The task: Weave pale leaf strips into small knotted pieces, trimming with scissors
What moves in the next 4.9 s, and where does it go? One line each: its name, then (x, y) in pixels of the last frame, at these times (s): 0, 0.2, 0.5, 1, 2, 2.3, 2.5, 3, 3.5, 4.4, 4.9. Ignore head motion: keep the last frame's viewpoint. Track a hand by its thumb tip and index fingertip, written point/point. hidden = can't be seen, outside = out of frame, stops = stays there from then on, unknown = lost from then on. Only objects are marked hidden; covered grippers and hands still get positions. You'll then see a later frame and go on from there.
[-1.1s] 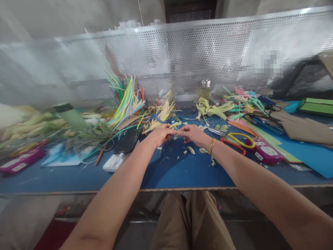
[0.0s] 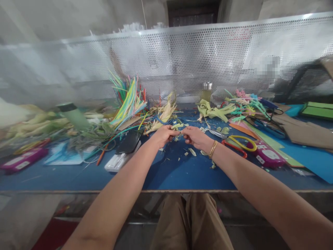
left hand: (183, 134)/(176, 131) (183, 135)/(176, 131) (179, 133)/(173, 129) (179, 132)/(174, 130) (181, 129)/(178, 129) (181, 129)/(178, 128) (181, 130)/(178, 129) (182, 129)/(177, 132) (179, 126)/(176, 127) (183, 130)/(177, 130) (182, 129)/(178, 129)

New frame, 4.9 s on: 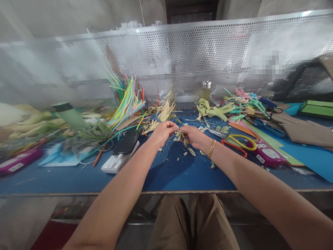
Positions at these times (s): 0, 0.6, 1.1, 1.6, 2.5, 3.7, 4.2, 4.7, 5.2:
small knotted leaf piece: (179, 135) (177, 128) (181, 124) (190, 119) (182, 122) (182, 130) (179, 130) (179, 130) (179, 126)
left hand: (181, 128)/(176, 129) (174, 122)/(173, 124) (186, 130)/(183, 132) (189, 144)/(187, 143) (184, 127)/(183, 129) (183, 127)/(179, 128) (179, 125)/(176, 126) (181, 127)/(177, 126) (183, 128)/(180, 127)
right hand: (179, 133)/(181, 132) (179, 129)/(185, 130) (181, 123)/(184, 126) (190, 116)/(192, 118) (182, 122)/(187, 126) (183, 127)/(185, 131) (178, 132)/(181, 135) (179, 130)/(179, 130) (184, 123)/(183, 122)

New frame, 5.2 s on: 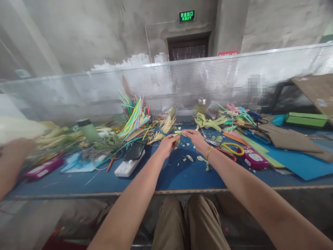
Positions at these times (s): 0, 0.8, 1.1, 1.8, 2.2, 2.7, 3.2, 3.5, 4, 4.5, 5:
small knotted leaf piece: (178, 135) (179, 136) (180, 139) (181, 137) (182, 137) (180, 137) (184, 140) (176, 135) (176, 133) (180, 133) (182, 132)
left hand: (181, 137)/(179, 137) (182, 136)/(179, 136) (183, 137)/(180, 137) (172, 132)/(181, 133) (173, 133)/(181, 133) (172, 132)/(179, 134) (183, 138)/(183, 136) (169, 127)/(176, 128) (168, 128)/(173, 127) (181, 130)/(180, 126) (185, 131)/(183, 132)
right hand: (182, 133)/(182, 132) (182, 133)/(183, 134) (181, 135)/(182, 137) (190, 125)/(184, 135) (194, 125)/(182, 132) (192, 126)/(183, 130) (187, 129)/(184, 130) (195, 125)/(188, 129) (188, 129)/(186, 131) (182, 138)/(182, 138) (182, 137)/(183, 138)

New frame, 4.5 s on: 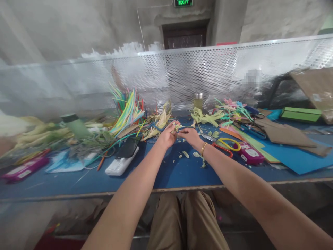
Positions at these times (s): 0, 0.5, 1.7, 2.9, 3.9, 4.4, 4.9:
small knotted leaf piece: (176, 129) (178, 127) (186, 127) (193, 132) (184, 124) (180, 121) (180, 121)
left hand: (176, 125)/(175, 121) (181, 127)/(179, 128) (188, 141)/(187, 138) (149, 125)/(162, 122) (182, 128)/(181, 126) (189, 135)/(190, 131) (191, 141)/(192, 143)
right hand: (177, 134)/(178, 134) (178, 133)/(179, 134) (187, 122)/(189, 125) (205, 118)/(195, 122) unknown

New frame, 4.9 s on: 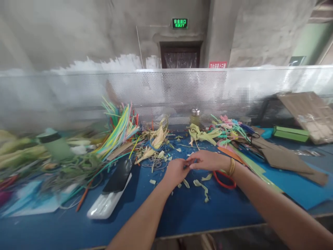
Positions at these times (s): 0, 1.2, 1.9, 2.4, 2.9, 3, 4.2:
light green corn husk bunch: (203, 135) (203, 135) (203, 135) (203, 135) (198, 132) (198, 130) (188, 136)
left hand: (192, 167)/(192, 169) (190, 173)/(186, 173) (190, 169)/(186, 173) (184, 156)/(184, 156) (187, 168)/(187, 167) (185, 165)/(185, 165) (178, 150)/(178, 152)
right hand: (191, 168)/(187, 165) (180, 136)/(179, 137) (167, 151)/(167, 152) (167, 149)/(167, 148) (207, 136)/(205, 137) (207, 134)/(205, 134) (186, 149)/(189, 144)

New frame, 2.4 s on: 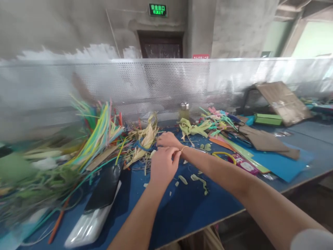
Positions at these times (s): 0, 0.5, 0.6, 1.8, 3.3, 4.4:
light green corn husk bunch: (193, 128) (190, 126) (190, 125) (182, 133) (190, 137) (177, 146)
left hand: (179, 153)/(179, 152) (183, 165)/(183, 164) (181, 162)/(181, 162) (172, 147)/(172, 149) (162, 143)/(159, 151) (174, 156)/(165, 148)
right hand: (159, 148)/(159, 147) (199, 130)/(197, 130) (199, 127)/(197, 128) (180, 146)/(183, 140) (191, 137)/(191, 133) (179, 151)/(179, 155)

